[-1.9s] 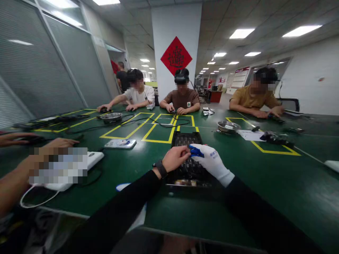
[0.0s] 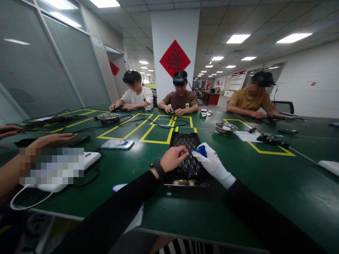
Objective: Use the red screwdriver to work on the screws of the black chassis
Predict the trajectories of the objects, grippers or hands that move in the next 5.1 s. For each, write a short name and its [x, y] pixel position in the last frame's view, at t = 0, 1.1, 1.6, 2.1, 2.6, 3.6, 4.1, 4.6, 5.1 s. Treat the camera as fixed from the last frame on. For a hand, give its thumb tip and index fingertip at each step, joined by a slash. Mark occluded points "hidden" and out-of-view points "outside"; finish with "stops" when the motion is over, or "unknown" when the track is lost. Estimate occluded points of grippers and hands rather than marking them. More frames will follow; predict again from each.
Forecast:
red-handled screwdriver: hidden hidden [205, 150] [205, 150] [205, 150] [205, 150] [205, 150] [210, 161] [220, 140]
left hand: [188, 154]/[187, 156] [191, 159]/[189, 160] [185, 147]/[185, 154] [185, 147]/[185, 155] [185, 147]/[185, 155] [185, 148]/[185, 155] [185, 150]/[179, 155] [179, 154]/[173, 155] [176, 156]/[174, 158]
right hand: [195, 152]/[198, 153] [194, 159]/[195, 160] [200, 178]/[195, 179] [194, 178]/[193, 179] [194, 178]/[194, 180] [196, 177]/[196, 177] [201, 149]/[202, 152] [206, 155]/[212, 154] [223, 134]/[219, 138]

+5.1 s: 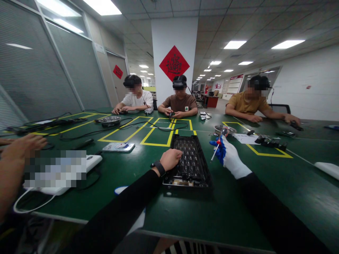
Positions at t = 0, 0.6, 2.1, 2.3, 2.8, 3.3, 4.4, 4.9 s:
red-handled screwdriver: [219, 143] [207, 145] [202, 140] stops
left hand: [177, 159]/[175, 160] [176, 158]/[176, 160] [195, 172]/[195, 171] stops
right hand: [222, 137]/[218, 141] [209, 143]/[202, 145] [203, 145]/[196, 144] stops

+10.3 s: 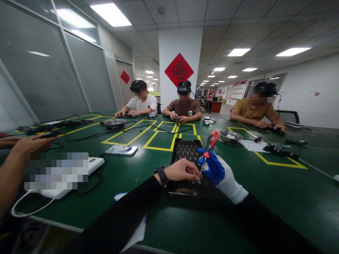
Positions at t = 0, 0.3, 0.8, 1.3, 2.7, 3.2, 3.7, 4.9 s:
red-handled screwdriver: [210, 147] [211, 149] [211, 148] [212, 148] [211, 148] [211, 149] [211, 148] [170, 133]
black chassis: [191, 160] [191, 160] [191, 160] [191, 160] [191, 160] [191, 160] [191, 160] [191, 169]
left hand: [199, 182]/[201, 178] [200, 181]/[201, 178] [200, 181]/[201, 178] [200, 182]/[201, 179] [200, 185]/[202, 180] [199, 185]/[202, 180] [200, 185]/[202, 180] [171, 126]/[174, 134]
right hand: [212, 152]/[204, 151] [208, 154]/[205, 154] [210, 154]/[206, 152] [209, 154]/[207, 155] [210, 153]/[203, 153] [208, 154]/[204, 154] [207, 155]/[205, 156] [192, 142]/[195, 151]

